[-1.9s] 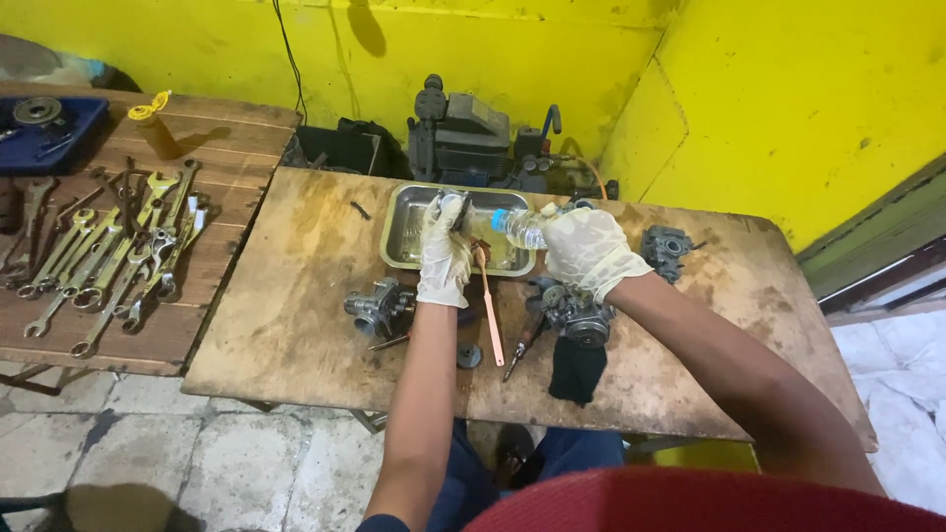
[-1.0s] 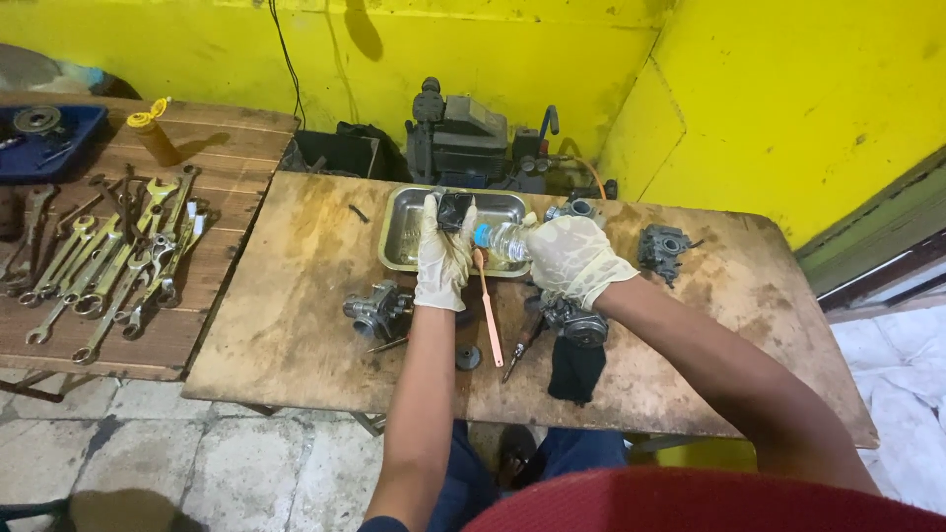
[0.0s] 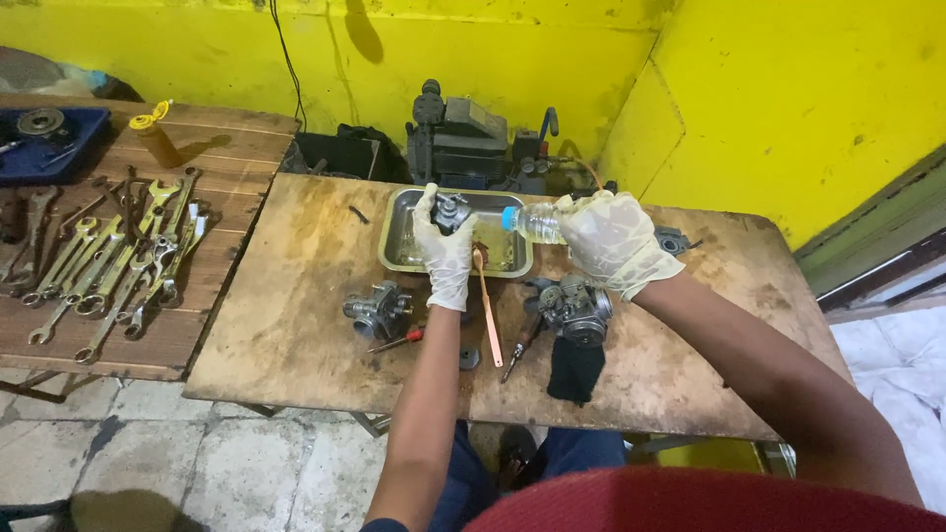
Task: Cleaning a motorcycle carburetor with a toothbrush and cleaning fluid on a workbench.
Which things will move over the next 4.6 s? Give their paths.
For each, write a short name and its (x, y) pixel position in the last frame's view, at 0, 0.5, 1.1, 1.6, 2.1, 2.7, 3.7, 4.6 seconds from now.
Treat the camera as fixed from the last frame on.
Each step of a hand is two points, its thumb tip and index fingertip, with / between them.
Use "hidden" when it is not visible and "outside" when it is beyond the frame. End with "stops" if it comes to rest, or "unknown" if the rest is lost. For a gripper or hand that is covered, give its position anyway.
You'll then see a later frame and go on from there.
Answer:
clear plastic bottle with blue cap: (545, 223) (535, 230) (518, 232) (529, 219) (519, 222) (535, 221) (525, 220) (524, 219)
right hand: (571, 234)/(572, 225) (560, 248)/(558, 230) (539, 235)/(541, 236) (554, 223)/(553, 213) (536, 228)/(535, 218) (554, 231)/(560, 226) (550, 238)/(552, 227) (547, 230)/(549, 217)

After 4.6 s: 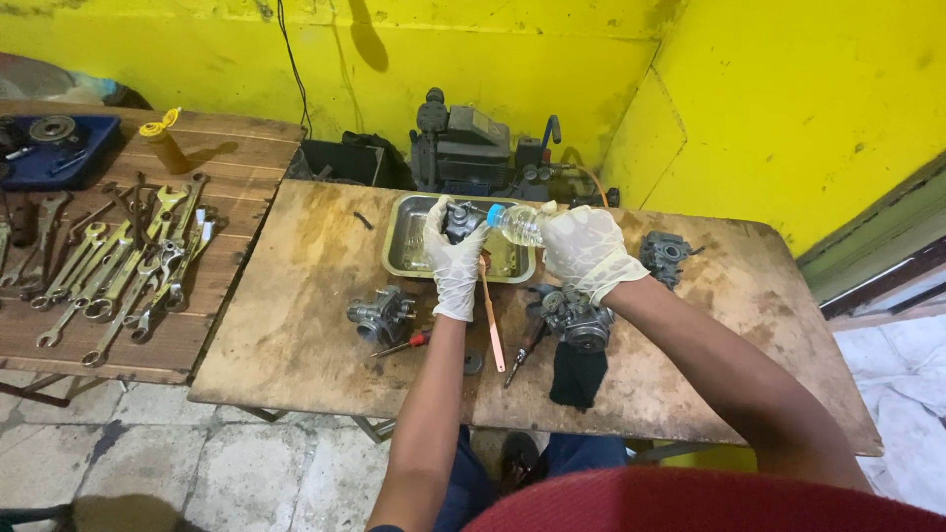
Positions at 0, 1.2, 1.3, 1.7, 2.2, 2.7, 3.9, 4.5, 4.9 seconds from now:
clear plastic bottle with blue cap: (528, 225) (529, 227) (528, 231) (527, 239) (528, 245) (523, 245) (521, 254) (518, 240) (516, 241)
left hand: (490, 221)/(444, 194) (486, 218)/(446, 196) (481, 214)/(444, 199) (477, 208)/(451, 203) (480, 213)/(443, 200) (438, 207)/(440, 209) stops
right hand: (550, 236)/(552, 223) (552, 249)/(557, 231) (549, 252)/(555, 234) (547, 255)/(551, 241) (549, 260)/(550, 247) (546, 263)/(543, 231) (539, 270)/(541, 257) (538, 255)/(543, 251) (535, 254)/(535, 238)

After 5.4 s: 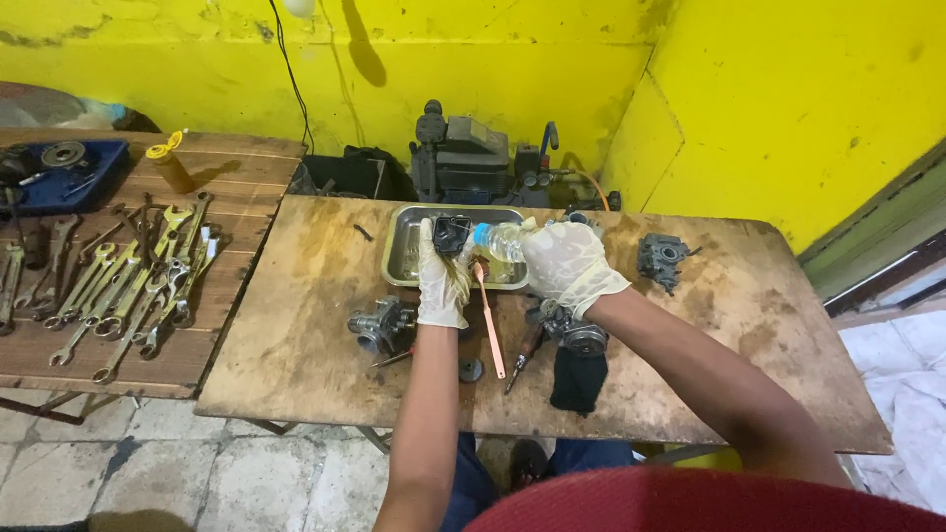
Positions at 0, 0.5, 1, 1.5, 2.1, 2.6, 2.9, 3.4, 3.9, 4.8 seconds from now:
right hand: (530, 258)/(532, 245) (535, 262)/(540, 257) (534, 273)/(536, 262) (530, 265)/(536, 256) (533, 267)/(538, 257) (534, 277)/(539, 268) (528, 274)/(535, 264) (539, 267)/(545, 253) (540, 266)/(544, 254) (531, 262)/(538, 254)

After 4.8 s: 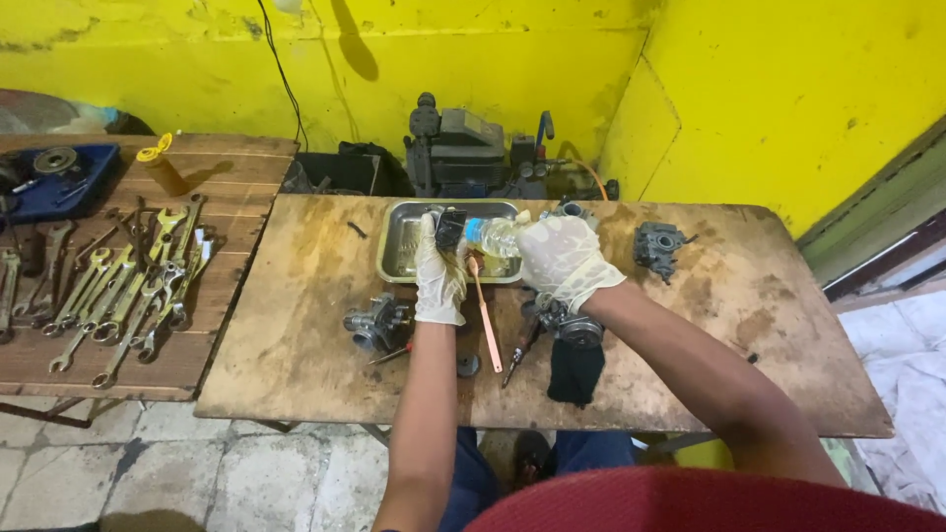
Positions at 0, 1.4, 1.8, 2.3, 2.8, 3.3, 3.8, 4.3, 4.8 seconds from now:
clear plastic bottle with blue cap: (507, 238) (509, 244) (507, 243) (505, 242) (549, 227) (607, 233) (617, 249) stops
left hand: (431, 215)/(441, 215) (434, 212)/(446, 215) (432, 218)/(449, 223) (440, 218)/(450, 220) (433, 213)/(444, 217) (431, 215)/(440, 214) (431, 215)/(440, 215) (447, 214)/(438, 211) (483, 227)/(432, 202)
right hand: (525, 256)/(532, 247) (523, 264)/(526, 249) (519, 264)/(524, 247) (520, 258)/(523, 238) (551, 268)/(559, 247) (594, 251)/(631, 227) (600, 258)/(626, 246) (617, 247)/(665, 211) (496, 242)/(508, 221)

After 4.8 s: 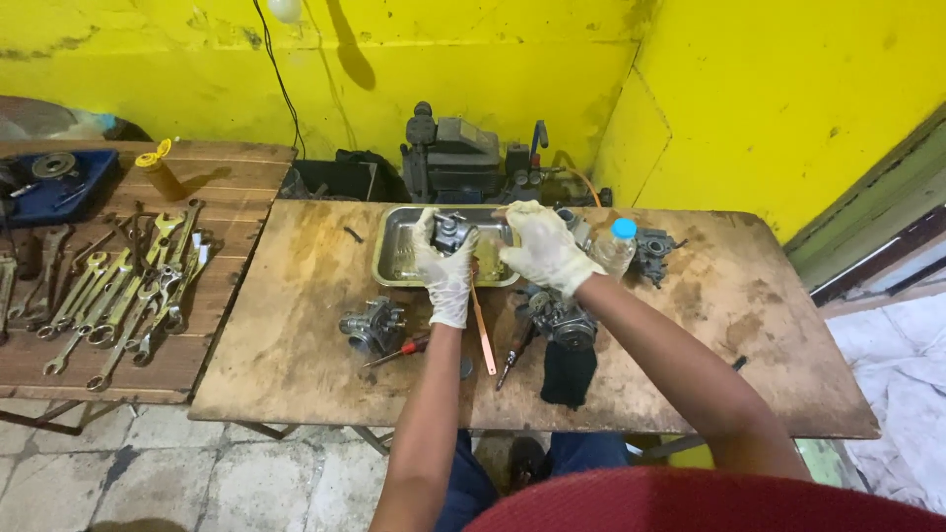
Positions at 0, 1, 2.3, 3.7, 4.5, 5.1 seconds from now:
small metal carburetor float bowl: (449, 232) (465, 224) (483, 218) (447, 294) (431, 320) (433, 323)
left hand: (478, 230)/(428, 205) (461, 227)/(421, 199) (509, 249)/(430, 198) (345, 287)/(294, 259) (328, 316)/(308, 289) (328, 327)/(315, 296)
right hand: (491, 245)/(502, 225) (469, 222)/(476, 211) (486, 220)/(492, 202) (449, 296)/(454, 281) (440, 317)/(436, 307) (442, 316)/(449, 308)

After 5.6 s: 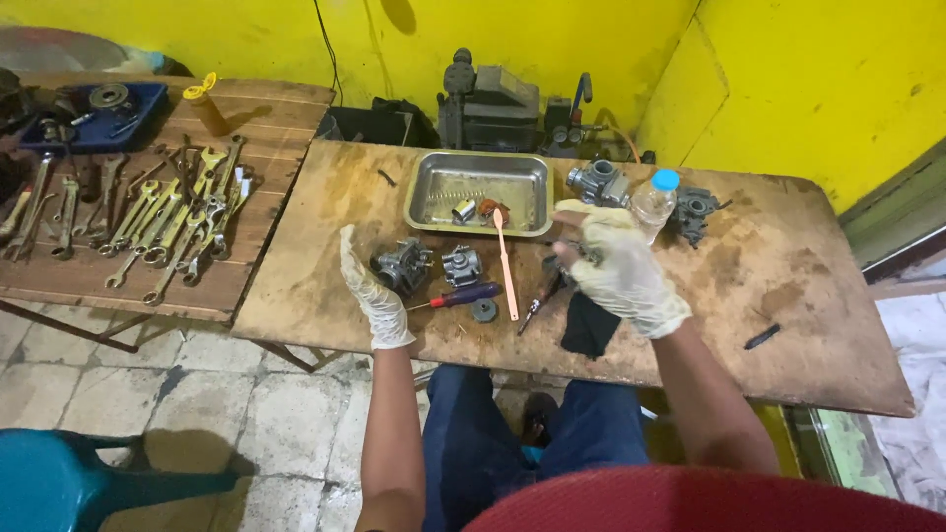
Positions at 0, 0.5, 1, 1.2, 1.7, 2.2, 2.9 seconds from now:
left hand: (345, 265)/(347, 231) (339, 266)/(352, 229) (352, 255)/(364, 224) (361, 259)/(368, 229) (362, 268)/(360, 227) (350, 257)/(350, 227) (367, 218)/(366, 185)
right hand: (535, 249)/(564, 253) (657, 284)/(666, 264) (649, 302)/(658, 281) (648, 303)/(657, 281) (640, 272)/(660, 277) (485, 215)/(484, 210) (471, 195)/(472, 184)

